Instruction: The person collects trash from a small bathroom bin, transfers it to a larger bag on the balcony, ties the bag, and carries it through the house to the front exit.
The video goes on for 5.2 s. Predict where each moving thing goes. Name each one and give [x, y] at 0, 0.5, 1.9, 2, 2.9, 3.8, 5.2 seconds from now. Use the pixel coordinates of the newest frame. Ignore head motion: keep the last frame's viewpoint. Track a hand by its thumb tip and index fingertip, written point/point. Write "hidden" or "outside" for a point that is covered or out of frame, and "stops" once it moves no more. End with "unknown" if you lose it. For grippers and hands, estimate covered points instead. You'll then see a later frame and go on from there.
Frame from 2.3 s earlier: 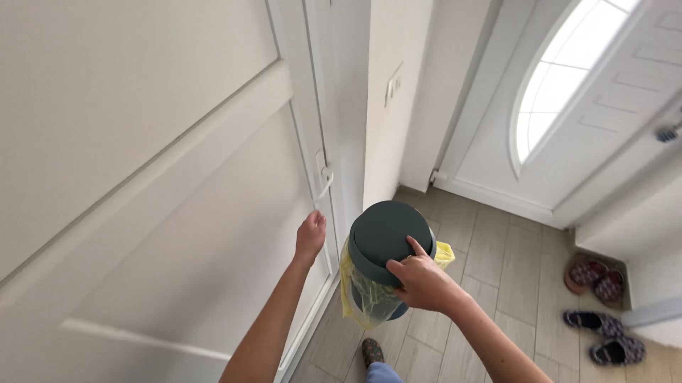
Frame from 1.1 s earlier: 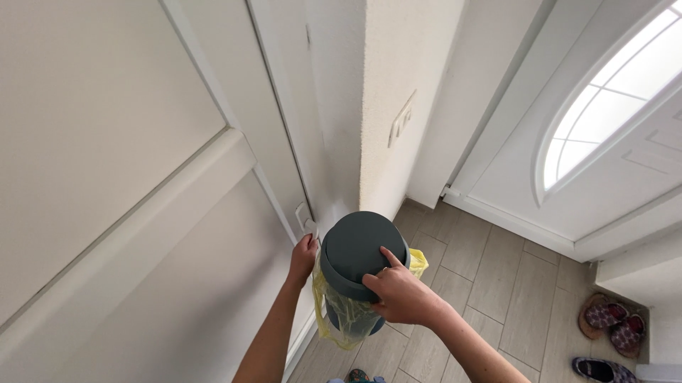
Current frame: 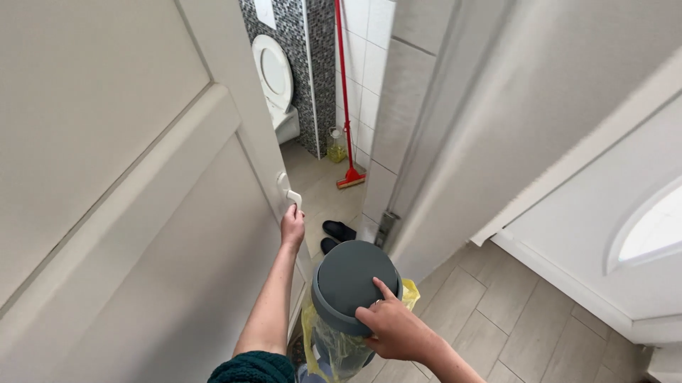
small gray lidded bin with yellow liner: [354, 305] [310, 211] [280, 92] [278, 82] outside outside outside
white paneled door with white handle: [133, 218] [49, 177] outside stops
left hand: [299, 211]/[303, 214] [218, 188]/[224, 188] [206, 54]/[235, 71] [206, 48]/[230, 63] outside outside outside
right hand: [366, 338]/[371, 332] [287, 215]/[287, 197] [242, 58]/[242, 44] [237, 46]/[236, 31] outside outside outside

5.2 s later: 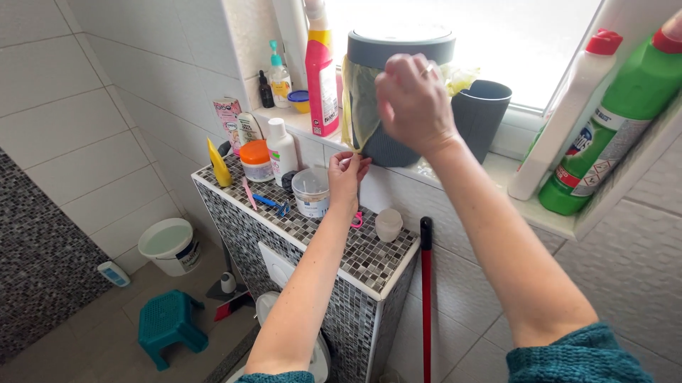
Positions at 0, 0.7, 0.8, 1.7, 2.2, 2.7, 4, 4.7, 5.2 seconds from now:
left hand: [356, 153]/[352, 154] [338, 225]/[342, 226] [336, 245]/[340, 247] outside outside unknown
right hand: [385, 90]/[386, 88] [373, 178]/[370, 171] [364, 206]/[360, 196] outside unknown

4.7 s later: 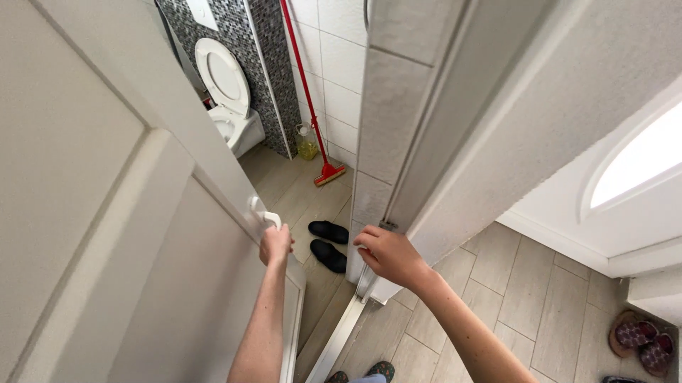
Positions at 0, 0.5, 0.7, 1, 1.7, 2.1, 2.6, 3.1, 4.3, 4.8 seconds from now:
white paneled door with white handle: [123, 234] [204, 273] [214, 294] [226, 300] [238, 298] [259, 280] [319, 276] hidden hidden hidden
left hand: [283, 229]/[289, 235] [361, 257]/[362, 269] [376, 273]/[377, 283] [391, 282]/[386, 291] [407, 298]/[402, 304] [414, 303]/[407, 305] [401, 306]/[389, 301] outside outside unknown
right hand: [361, 251]/[359, 248] [408, 271]/[407, 267] [426, 295]/[425, 291] [471, 334]/[465, 331] outside outside outside outside unknown

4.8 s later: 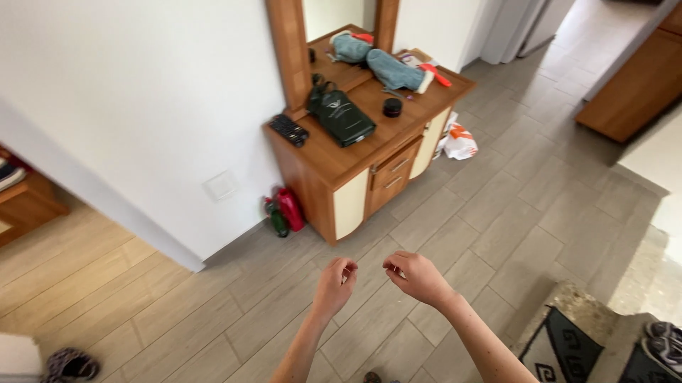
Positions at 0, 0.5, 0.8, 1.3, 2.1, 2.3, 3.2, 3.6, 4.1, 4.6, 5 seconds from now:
left hand: [353, 271]/[358, 272] [454, 209]/[456, 210] [491, 161]/[493, 162] [537, 103]/[539, 104] [595, 53]/[596, 55] [595, 45]/[596, 47] outside outside outside outside outside
right hand: [389, 270]/[388, 272] [482, 222]/[480, 223] [517, 175]/[515, 175] [559, 120]/[556, 120] [623, 62]/[620, 65] [623, 54]/[619, 57] outside outside outside outside outside

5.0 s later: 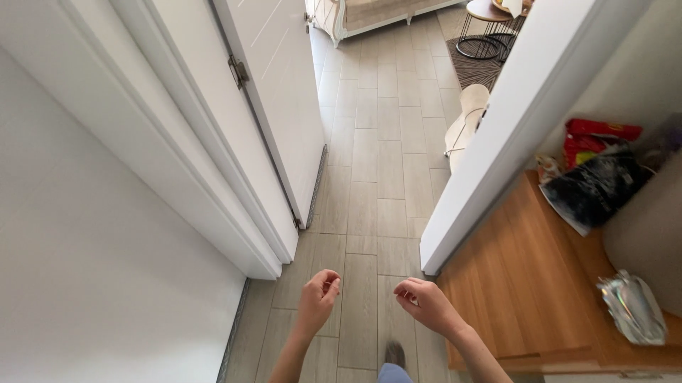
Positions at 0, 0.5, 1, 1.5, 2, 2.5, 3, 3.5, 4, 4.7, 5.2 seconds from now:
left hand: [339, 281]/[341, 285] [358, 153]/[359, 159] [365, 92]/[365, 96] [359, 39]/[360, 42] [365, 11]/[365, 13] outside outside outside outside outside outside
right hand: [397, 299]/[396, 300] [393, 153]/[391, 155] [399, 97]/[397, 97] [392, 40]/[391, 40] [391, 16]/[390, 16] outside outside outside outside outside outside

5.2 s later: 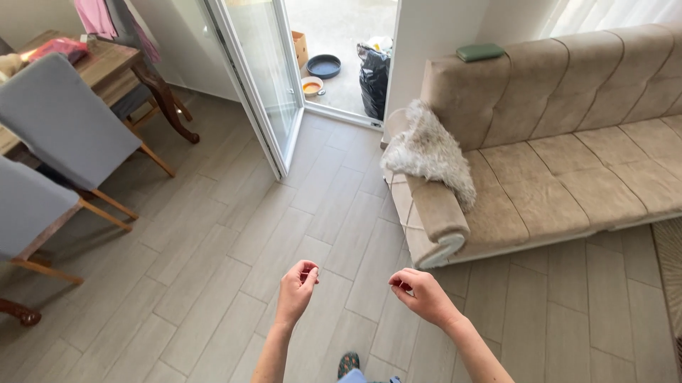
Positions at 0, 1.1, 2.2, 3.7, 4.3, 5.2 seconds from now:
large black garbage bag: [374, 81] [374, 81] [374, 81] [374, 81] [398, 78] [392, 90]
left hand: [315, 270]/[317, 274] [284, 68]/[286, 72] outside outside [371, 24]/[369, 26] [366, 36]/[369, 37]
right hand: [395, 288]/[393, 291] [325, 71]/[325, 72] [333, 0]/[332, 2] outside [384, 26]/[388, 27] [384, 35]/[386, 36]

